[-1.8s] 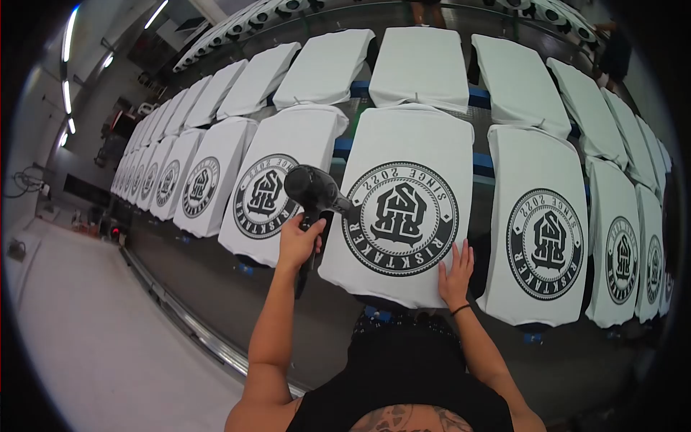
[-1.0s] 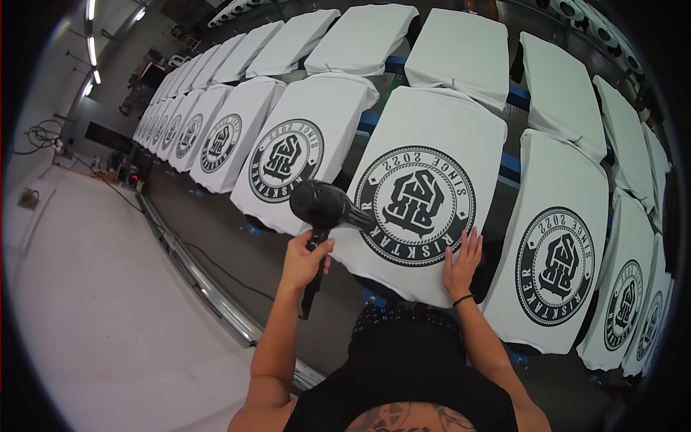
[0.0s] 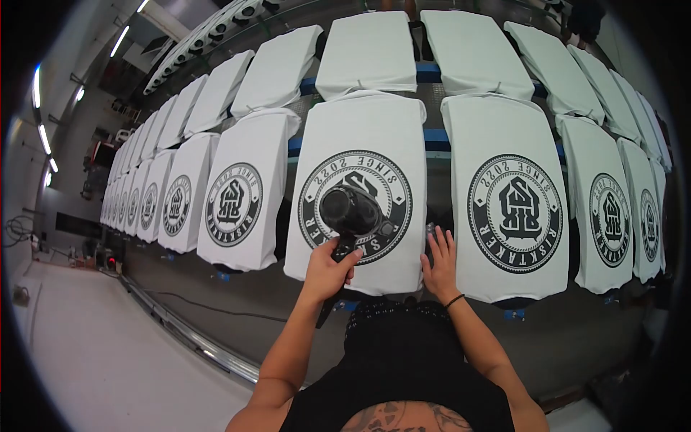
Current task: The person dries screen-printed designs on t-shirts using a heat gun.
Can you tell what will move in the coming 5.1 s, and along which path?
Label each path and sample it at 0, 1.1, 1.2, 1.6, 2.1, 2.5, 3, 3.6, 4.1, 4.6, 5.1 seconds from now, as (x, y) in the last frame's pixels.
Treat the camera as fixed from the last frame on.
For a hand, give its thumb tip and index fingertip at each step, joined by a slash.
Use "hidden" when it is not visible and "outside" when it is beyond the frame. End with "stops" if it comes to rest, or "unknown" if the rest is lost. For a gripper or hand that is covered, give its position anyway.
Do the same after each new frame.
black heat gun: (351, 213) (360, 202) (351, 210) (305, 252) (252, 211) (267, 158) (319, 130) (341, 168) (293, 215) (304, 161) (320, 192)
left hand: (361, 252)/(357, 247) (366, 241)/(363, 237) (361, 252)/(356, 246) (318, 287)/(314, 280) (266, 238)/(265, 241) (275, 182)/(275, 187) (325, 154)/(322, 161) (348, 203)/(344, 200) (305, 245)/(300, 240) (314, 189)/(312, 194) (329, 225)/(326, 223)
right hand: (424, 256)/(431, 235) (419, 256)/(423, 236) (417, 252)/(420, 232) (394, 244)/(399, 221) (387, 238)/(397, 213) (386, 237)/(397, 214) (384, 239)/(395, 215) (397, 236)/(405, 210) (393, 237)/(397, 210) (391, 242)/(395, 214) (393, 233)/(398, 206)

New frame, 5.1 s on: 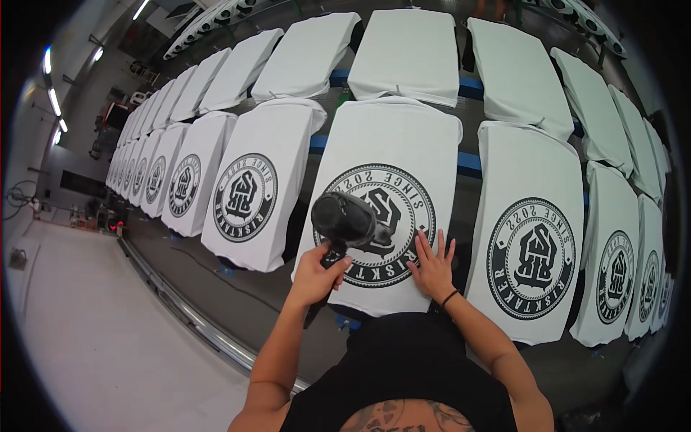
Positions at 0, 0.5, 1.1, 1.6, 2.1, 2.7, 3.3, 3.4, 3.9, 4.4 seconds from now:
black heat gun: (345, 220) (329, 240) (390, 217) (375, 203) (278, 219) (306, 160) (397, 156) (404, 159) (297, 159) (282, 281)
left hand: (351, 260)/(347, 254) (337, 275)/(332, 271) (395, 259)/(390, 250) (384, 243)/(379, 240) (292, 247)/(289, 254) (317, 191)/(314, 193) (396, 192)/(391, 191) (402, 198)/(396, 197) (309, 187)/(304, 195) (302, 312)/(299, 315)
right hand: (410, 263)/(420, 236) (428, 250)/(431, 232) (489, 249)/(467, 241) (419, 260)/(423, 239) (406, 267)/(414, 239) (407, 268)/(417, 240) (424, 257)/(436, 232) (425, 255)/(437, 230) (418, 260)/(431, 233) (424, 264)/(432, 241)

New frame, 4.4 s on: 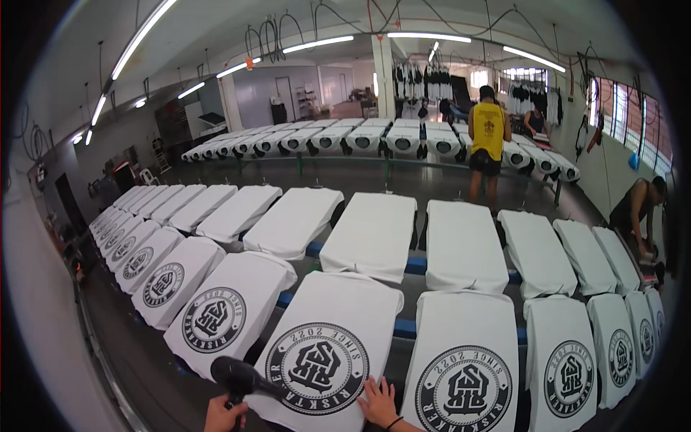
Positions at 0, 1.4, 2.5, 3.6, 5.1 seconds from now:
black heat gun: (238, 378) (441, 382) (479, 427) (527, 371) (455, 365)
left hand: (247, 405)/(244, 408) (448, 406)/(440, 411) outside (531, 396)/(522, 395) (461, 387)/(454, 392)
right hand: (357, 399)/(365, 382) (508, 414)/(516, 398) (510, 411)/(516, 393) (518, 417)/(522, 404) (501, 412)/(508, 395)

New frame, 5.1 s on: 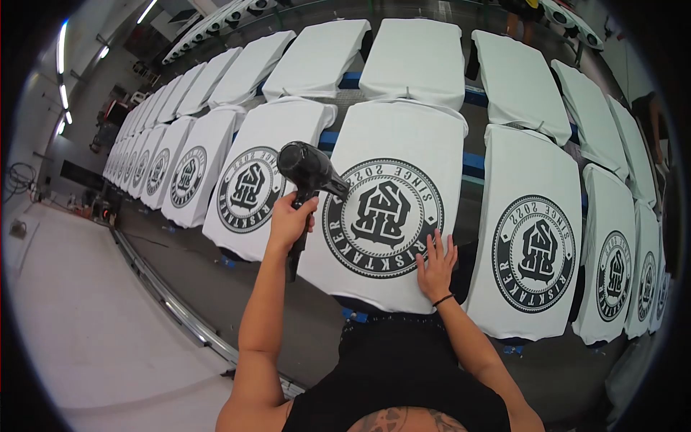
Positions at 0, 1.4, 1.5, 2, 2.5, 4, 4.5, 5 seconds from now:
black heat gun: (308, 171) (427, 210) (420, 216) (374, 247) (301, 253) (417, 149) (339, 125) (314, 171)
left hand: (317, 198)/(313, 204) (421, 249)/(413, 246) (415, 258)/(408, 252) (373, 288)/(367, 279) (313, 287)/(308, 289) (410, 182)/(403, 184) (346, 153)/(342, 158) (322, 203)/(320, 206)
right hand: (419, 257)/(431, 237) (443, 267)/(457, 251) (444, 269)/(457, 252) (423, 259)/(427, 238) (413, 264)/(423, 239) (415, 256)/(432, 233) (415, 255)/(430, 231) (416, 249)/(430, 225)

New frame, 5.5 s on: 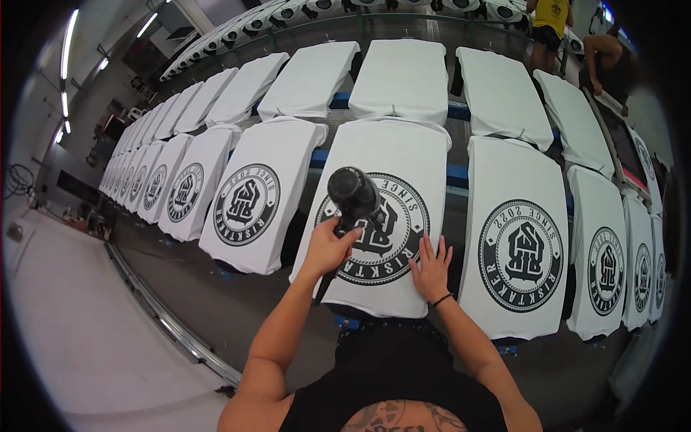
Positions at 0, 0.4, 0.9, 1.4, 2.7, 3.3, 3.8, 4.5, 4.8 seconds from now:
black heat gun: (355, 195) (308, 210) (269, 230) (387, 215) (528, 269) (567, 282) (589, 246) (571, 286) (541, 301)
left hand: (361, 231)/(356, 232) (317, 242)/(314, 241) (276, 257)/(273, 261) (382, 251)/(376, 250) (528, 302)/(516, 304) (566, 315)/(556, 310) (589, 277)/(581, 276) (576, 314)/(566, 312) (548, 327)/(539, 329)

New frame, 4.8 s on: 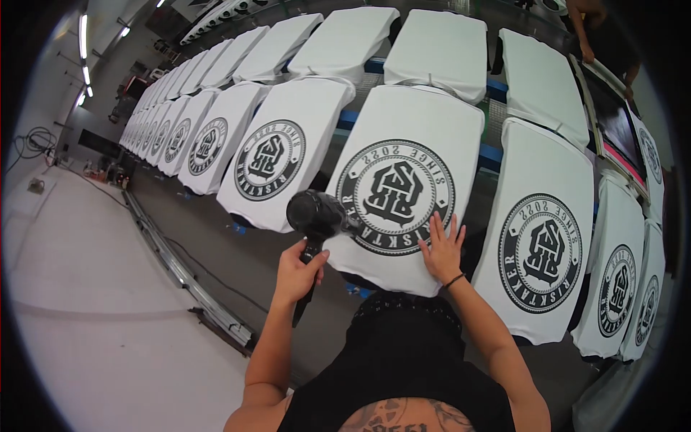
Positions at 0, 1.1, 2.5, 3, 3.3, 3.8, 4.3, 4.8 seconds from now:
black heat gun: (318, 217) (404, 113) (371, 127) (352, 185) (301, 184) (302, 136) (413, 110) (391, 207)
left hand: (328, 251)/(324, 251) (404, 138)/(398, 147) (370, 157)/(365, 162) (348, 220)/(347, 216) (306, 217)/(304, 217) (311, 161)/(308, 168) (408, 141)/(403, 145) (376, 243)/(375, 234)
right hand: (421, 242)/(434, 218) (420, 238)/(439, 219) (421, 237)/(439, 215) (424, 228)/(442, 207) (424, 230)/(441, 208) (421, 235)/(438, 212) (426, 239)/(441, 220) (444, 230)/(450, 212)

